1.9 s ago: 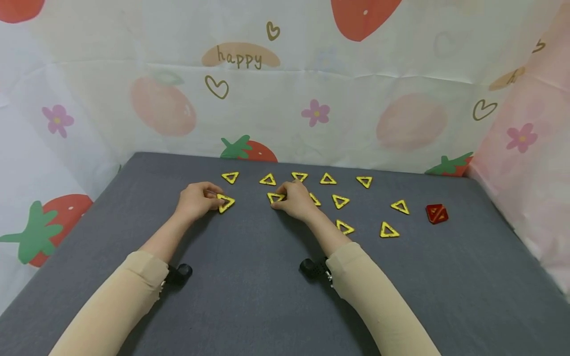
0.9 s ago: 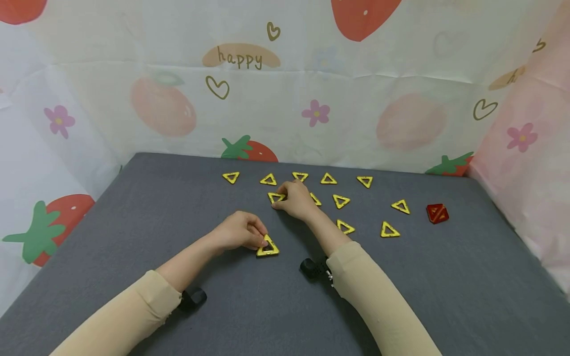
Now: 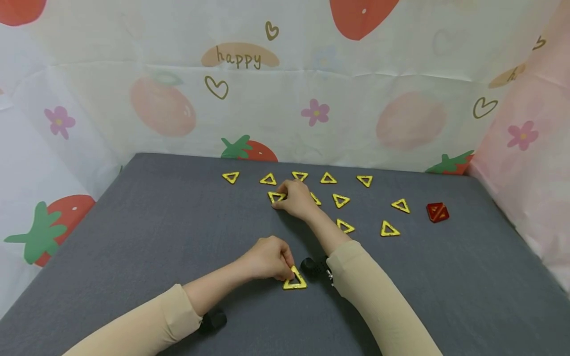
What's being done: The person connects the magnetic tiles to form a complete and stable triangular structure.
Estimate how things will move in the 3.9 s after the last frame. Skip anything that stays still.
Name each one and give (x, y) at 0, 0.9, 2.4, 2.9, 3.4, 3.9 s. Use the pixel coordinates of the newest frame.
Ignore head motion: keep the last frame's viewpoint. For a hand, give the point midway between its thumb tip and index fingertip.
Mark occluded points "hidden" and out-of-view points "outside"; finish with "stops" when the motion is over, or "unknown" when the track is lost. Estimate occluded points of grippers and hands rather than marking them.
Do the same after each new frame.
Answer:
yellow and red triangular magnetic tile: (276, 198) (280, 198) (306, 237) (308, 267) (306, 273) (306, 272)
right hand: (272, 197) (277, 195) (300, 229) (301, 255) (300, 260) (298, 266)

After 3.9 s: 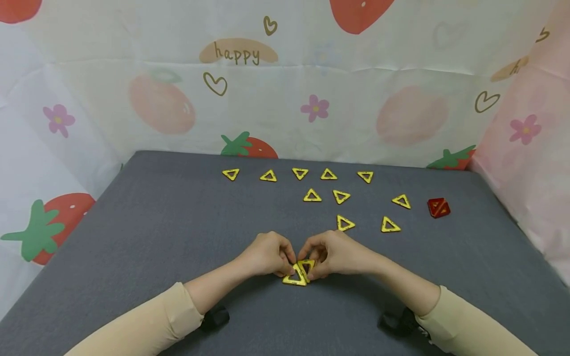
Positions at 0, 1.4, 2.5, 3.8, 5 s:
left hand: (290, 262) (289, 260) (231, 166) (232, 176) (235, 175)

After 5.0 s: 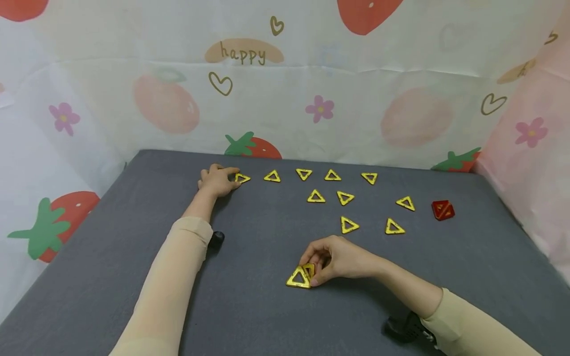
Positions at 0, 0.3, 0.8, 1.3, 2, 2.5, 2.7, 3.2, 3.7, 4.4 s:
yellow and red triangular magnetic tile: (241, 178) (240, 180) (250, 189) (260, 202) (280, 242) (286, 260) (287, 262) (291, 267) (291, 267) (296, 271)
left hand: (239, 175) (238, 178) (251, 183) (260, 195) (278, 232) (284, 248) (286, 250) (288, 257) (289, 260) (293, 265)

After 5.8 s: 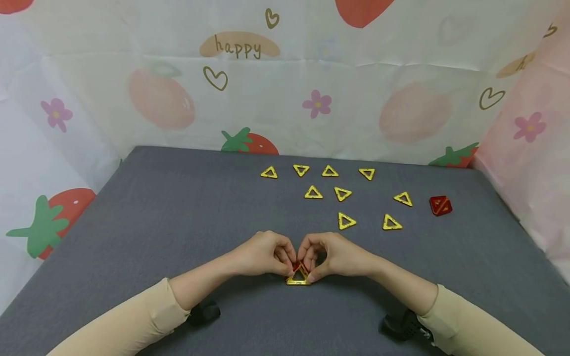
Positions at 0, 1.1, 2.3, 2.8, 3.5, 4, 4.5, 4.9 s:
yellow and red triangular magnetic tile: (269, 173) (269, 173) (269, 173) (270, 172) (269, 178) (266, 180) (276, 189) (281, 199)
left hand: (290, 264) (287, 255) (267, 168) (269, 168) (269, 175) (267, 177) (275, 189) (277, 196)

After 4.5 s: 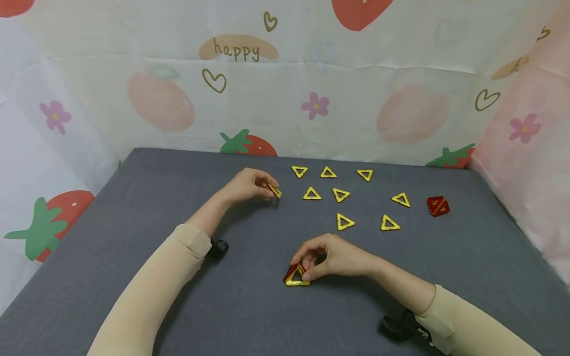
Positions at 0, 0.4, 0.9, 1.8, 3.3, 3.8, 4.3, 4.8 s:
yellow and red triangular magnetic tile: (274, 190) (280, 200) (283, 209) (292, 263) (298, 278) stops
left hand: (274, 190) (276, 197) (280, 205) (287, 254) (291, 268) stops

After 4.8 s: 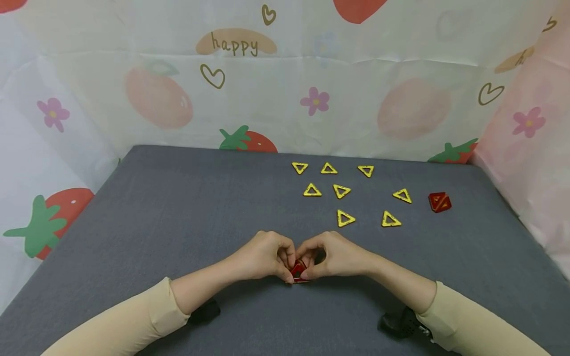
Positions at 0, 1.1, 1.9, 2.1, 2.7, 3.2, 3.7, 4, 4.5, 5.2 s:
yellow and red triangular magnetic tile: (299, 279) (300, 277) (359, 222) (390, 203) (461, 196) (469, 204) stops
yellow and red triangular magnetic tile: (303, 268) (303, 265) (362, 213) (395, 195) (466, 189) (473, 198) stops
yellow and red triangular magnetic tile: (295, 268) (295, 266) (354, 214) (386, 196) (457, 189) (464, 198) (460, 198) stops
yellow and red triangular magnetic tile: (298, 272) (300, 270) (360, 218) (393, 199) (464, 193) (471, 201) stops
right hand: (292, 265) (295, 260) (352, 211) (382, 194) (448, 186) (456, 192) (451, 193) (448, 192) (451, 191) (445, 166)

